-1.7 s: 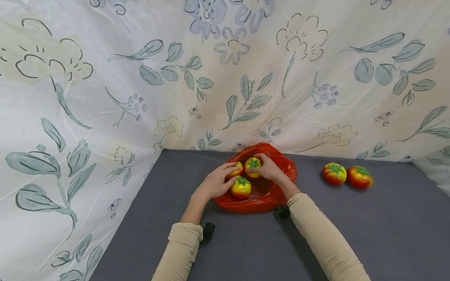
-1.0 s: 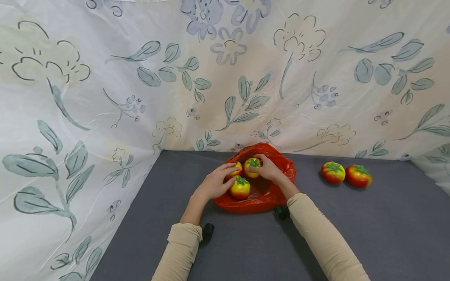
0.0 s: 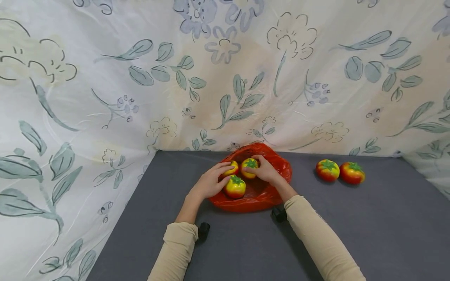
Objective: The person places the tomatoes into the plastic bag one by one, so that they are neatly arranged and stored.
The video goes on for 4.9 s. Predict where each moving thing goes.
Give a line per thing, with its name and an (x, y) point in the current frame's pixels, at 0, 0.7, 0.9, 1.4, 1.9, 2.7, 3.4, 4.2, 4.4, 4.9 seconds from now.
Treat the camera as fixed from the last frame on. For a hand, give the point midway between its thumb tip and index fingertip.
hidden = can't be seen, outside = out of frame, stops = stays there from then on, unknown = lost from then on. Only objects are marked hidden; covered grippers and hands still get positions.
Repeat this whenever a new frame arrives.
right hand: (250, 163) (250, 161) (251, 159) (262, 150) (280, 144) (302, 139) (319, 136) (338, 139) (344, 139) (362, 143)

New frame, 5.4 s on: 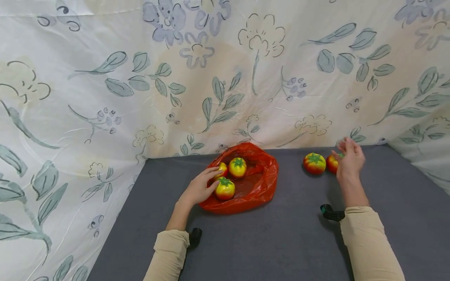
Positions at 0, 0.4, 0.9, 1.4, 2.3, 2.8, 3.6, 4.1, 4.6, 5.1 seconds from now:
right hand: (350, 137) (359, 139) (370, 143) (370, 150) (360, 154) (350, 155) (345, 158) (345, 157) (347, 154) (349, 149)

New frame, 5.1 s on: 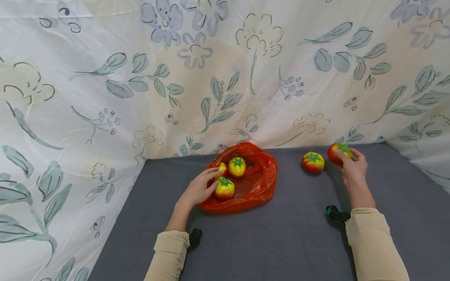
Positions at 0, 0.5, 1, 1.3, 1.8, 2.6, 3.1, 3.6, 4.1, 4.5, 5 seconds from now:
large red-yellow tomato: (340, 154) (337, 147) (335, 145) (333, 144) (328, 144) (323, 145) (322, 145) (320, 144) (317, 144) stops
right hand: (348, 148) (346, 142) (344, 141) (342, 140) (336, 139) (331, 140) (330, 140) (328, 139) (324, 139) stops

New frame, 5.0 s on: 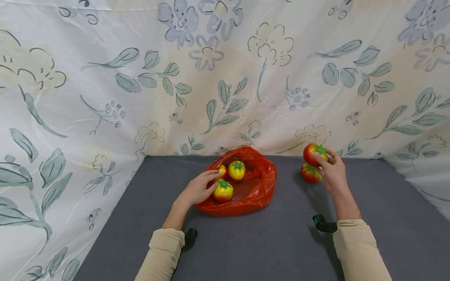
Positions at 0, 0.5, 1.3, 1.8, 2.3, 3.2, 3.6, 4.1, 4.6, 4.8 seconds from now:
large red-yellow tomato: (315, 155) (314, 156) (307, 155) (303, 156) (300, 156) (295, 155) (292, 156) (288, 156) (283, 158) (281, 159)
right hand: (323, 149) (321, 150) (313, 149) (309, 149) (306, 150) (301, 150) (298, 151) (295, 152) (289, 153) (287, 153)

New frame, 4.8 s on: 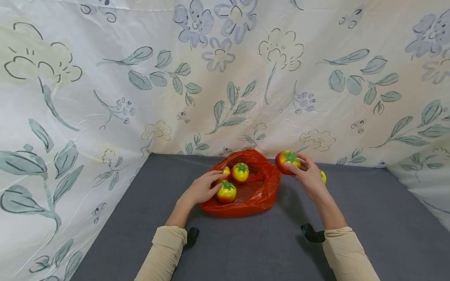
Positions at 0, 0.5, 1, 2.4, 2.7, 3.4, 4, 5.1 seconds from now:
large red-yellow tomato: (287, 162) (283, 164) (279, 166) (273, 170) (271, 171) (266, 174) (264, 175) (258, 179)
right hand: (293, 157) (288, 160) (283, 162) (275, 166) (274, 167) (269, 171) (268, 172) (259, 177)

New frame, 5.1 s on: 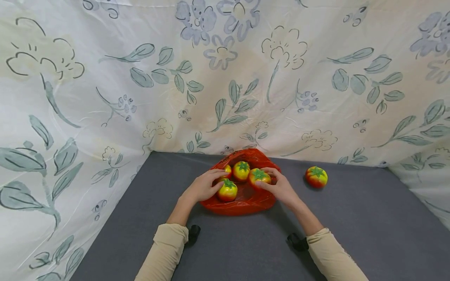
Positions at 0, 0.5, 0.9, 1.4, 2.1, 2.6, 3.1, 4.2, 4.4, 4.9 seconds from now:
large red-yellow tomato: (259, 179) (255, 183) (254, 186) (252, 188) (248, 189) stops
right hand: (260, 177) (256, 181) (254, 184) (251, 186) (248, 187) (249, 188) (251, 187) (291, 158) (303, 155) (316, 154)

